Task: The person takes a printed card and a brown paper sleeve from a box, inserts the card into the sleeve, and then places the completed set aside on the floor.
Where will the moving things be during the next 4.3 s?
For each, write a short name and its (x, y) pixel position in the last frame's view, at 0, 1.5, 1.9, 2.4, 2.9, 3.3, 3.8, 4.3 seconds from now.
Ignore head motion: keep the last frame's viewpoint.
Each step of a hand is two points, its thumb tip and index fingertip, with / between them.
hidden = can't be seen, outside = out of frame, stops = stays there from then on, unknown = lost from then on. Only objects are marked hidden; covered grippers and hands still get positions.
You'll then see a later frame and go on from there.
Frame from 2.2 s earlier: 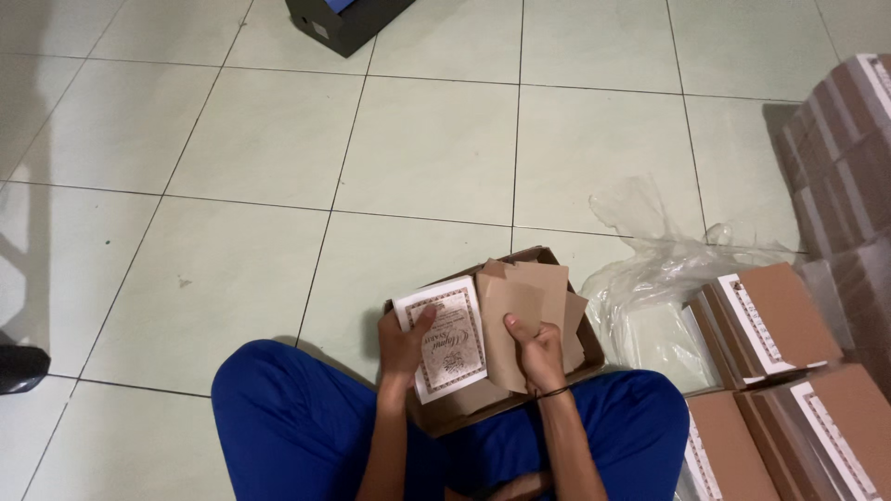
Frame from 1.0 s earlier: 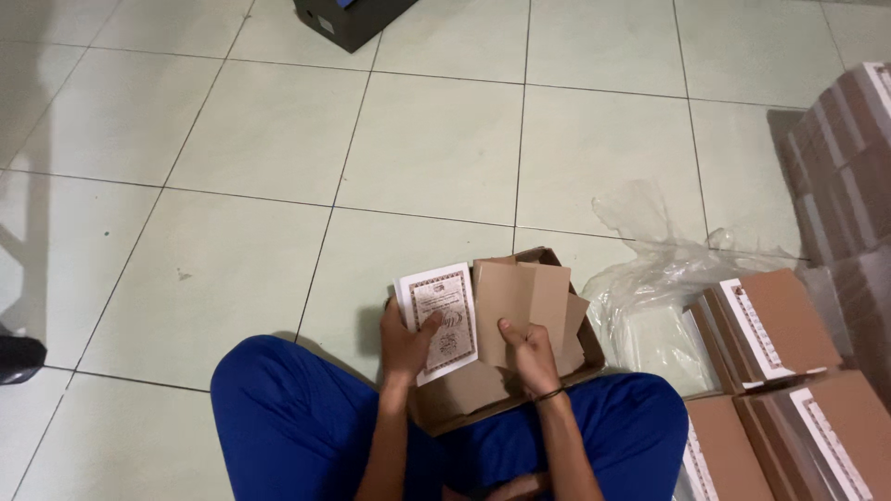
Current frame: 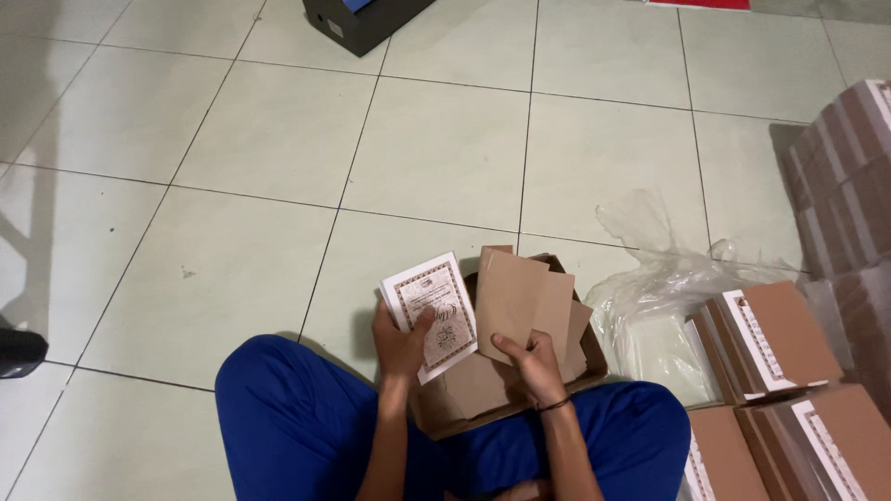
white printed booklet: (432, 315) (429, 309) (436, 309) (416, 301) (510, 334) (580, 380) outside outside
brown paper sleeve: (512, 302) (520, 282) (534, 282) (540, 286) stops
left hand: (433, 318)/(412, 303) (432, 317)/(403, 301) (438, 320)/(407, 304) (405, 319)/(379, 308) (454, 341)/(457, 326) (543, 381)/(542, 381) outside outside
right hand: (492, 339)/(502, 349) (510, 325)/(500, 328) (525, 321)/(512, 332) (511, 353)/(459, 357) (562, 348)/(559, 328) (605, 418)/(600, 377) outside outside

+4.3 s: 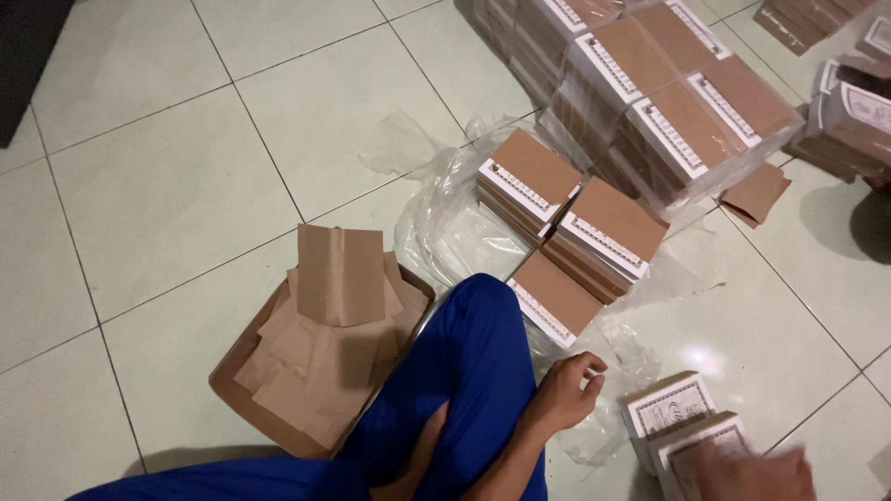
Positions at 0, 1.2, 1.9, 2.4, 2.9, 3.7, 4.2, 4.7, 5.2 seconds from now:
white printed booklet: (604, 245) (447, 322) (339, 337) (313, 396) (310, 391) (303, 397) (304, 399) (296, 397) (295, 399)
brown paper sleeve: (620, 220) (465, 296) (310, 327) (319, 355) (364, 348) (388, 351) (388, 348) (369, 344) (373, 336)
left hand: (601, 386)/(606, 380) (394, 312)/(429, 310) (233, 406)/(212, 394) (313, 410)/(319, 397) (264, 401)/(265, 391) (258, 401)/(249, 393) (253, 402)/(248, 395) (250, 402)/(239, 398) (248, 403)/(237, 406)
right hand: (696, 437)/(785, 474) (429, 391)/(425, 346) (300, 359)/(304, 348) (274, 412)/(277, 402) (328, 377)/(327, 373) (340, 343)/(351, 358) (338, 340)/(345, 358) (320, 369)/(325, 360) (335, 356)/(340, 367)

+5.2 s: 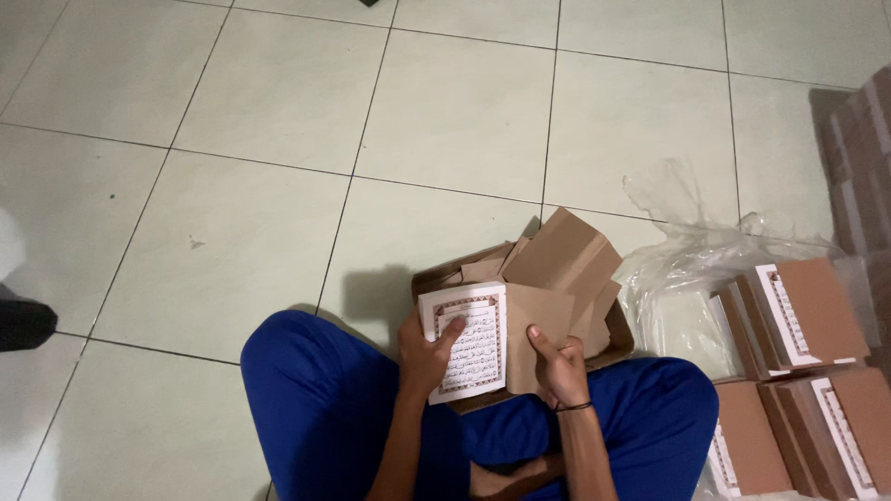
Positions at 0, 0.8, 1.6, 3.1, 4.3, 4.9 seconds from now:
white printed booklet: (465, 342) (446, 326) (452, 330) (466, 337) (473, 376) (449, 336)
brown paper sleeve: (537, 335) (507, 293) (523, 309) (543, 305) (554, 379) (510, 299)
left hand: (467, 328)/(451, 321) (432, 314)/(420, 309) (441, 318)/(431, 309) (463, 332)/(447, 318) (463, 363)/(459, 336) (428, 335)/(413, 313)
right hand: (532, 337)/(529, 349) (485, 355)/(495, 345) (516, 346)/(520, 346) (549, 323)/(567, 314) (553, 362)/(554, 334) (567, 360)/(535, 341)

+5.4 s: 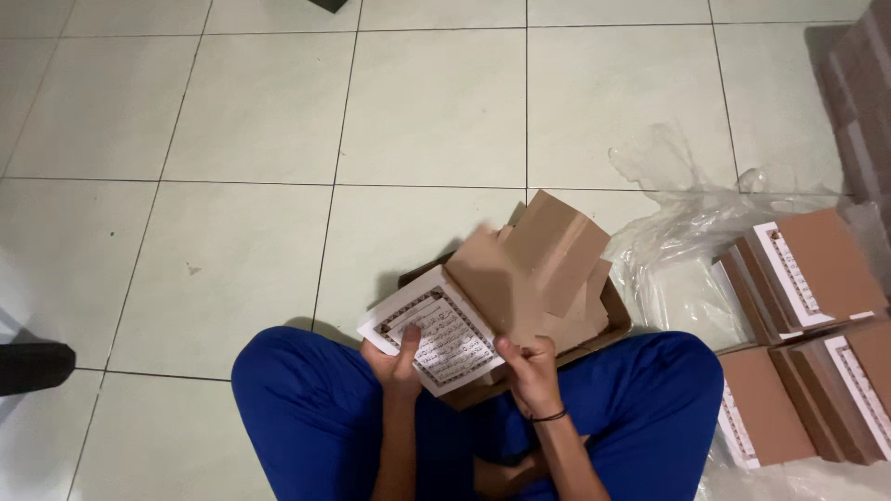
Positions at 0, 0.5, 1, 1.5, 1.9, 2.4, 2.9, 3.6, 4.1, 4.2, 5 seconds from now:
white printed booklet: (433, 333) (440, 336) (446, 337) (477, 349) (440, 324) (447, 313) (467, 331) (468, 347) (456, 342) stops
brown paper sleeve: (497, 287) (519, 286) (502, 299) (555, 316) (507, 303) (496, 295) (520, 308) (532, 342) (527, 333) stops
left hand: (415, 336)/(395, 317) (417, 340)/(392, 320) (440, 348)/(423, 347) (442, 338)/(405, 289) (440, 331)/(435, 325) (448, 334)/(446, 328) (462, 332)/(454, 329) (467, 341)/(450, 326) (455, 334)/(439, 327) stops
right hand: (500, 348)/(512, 369) (515, 336)/(513, 328) (526, 320)/(507, 335) (576, 335)/(550, 319) (588, 323)/(591, 321) (453, 363)/(475, 318) (509, 313)/(509, 310) (542, 306)/(538, 329) (516, 331)/(526, 339) (516, 330)/(521, 348) (532, 314)/(528, 326)

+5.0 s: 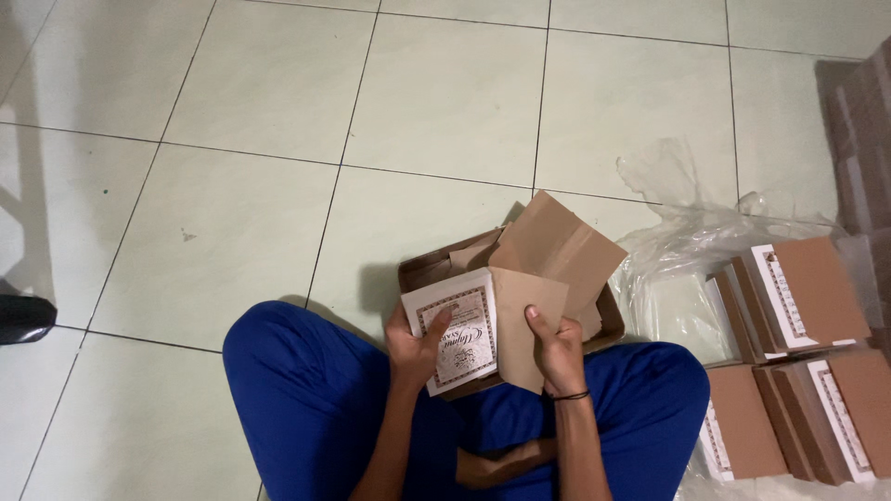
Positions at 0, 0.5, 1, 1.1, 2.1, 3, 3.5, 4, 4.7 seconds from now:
white printed booklet: (452, 331) (443, 325) (438, 321) (437, 320) (430, 315) (420, 313) (396, 306) (419, 301) (501, 345)
brown paper sleeve: (529, 324) (520, 310) (525, 306) (521, 305) (536, 290) (548, 278) (575, 272) (555, 270) (555, 270)
left hand: (451, 321)/(438, 310) (440, 318)/(425, 306) (428, 317)/(413, 300) (427, 317)/(412, 301) (425, 317)/(396, 298) (403, 313)/(387, 303) (379, 308)/(357, 297) (388, 311)/(385, 300) (526, 418)/(511, 316)
right hand: (533, 311)/(529, 322) (516, 320)/(514, 337) (503, 327)/(509, 339) (495, 331)/(504, 347) (530, 316)/(525, 316) (526, 321)/(529, 305) (567, 308)/(560, 308) (528, 327)/(525, 321) (542, 355)/(531, 331)

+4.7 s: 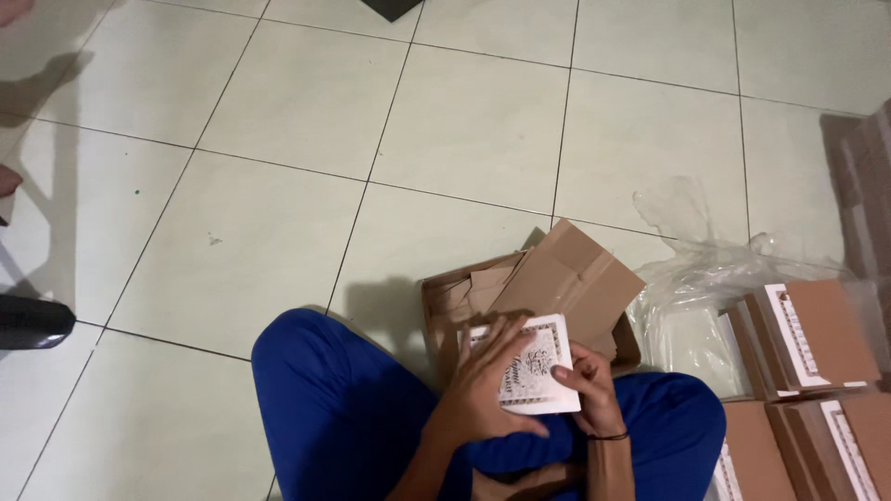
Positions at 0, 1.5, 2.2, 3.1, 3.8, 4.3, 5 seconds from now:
white printed booklet: (526, 365) outside outside hidden hidden hidden hidden
booklet in brown paper cover: (859, 445) (859, 445) (840, 442) (569, 392) (478, 347) (459, 335) (476, 338)
left hand: (545, 439)/(533, 337) outside (720, 466)/(728, 473) (614, 424)/(604, 391) (474, 316)/(459, 305) (462, 316)/(448, 306) (476, 320)/(462, 310)
right hand: (557, 378)/(546, 354) outside (802, 453)/outside (652, 416)/(636, 358) (507, 339)/(524, 353) (489, 343)/(496, 315) (509, 328)/(508, 342)

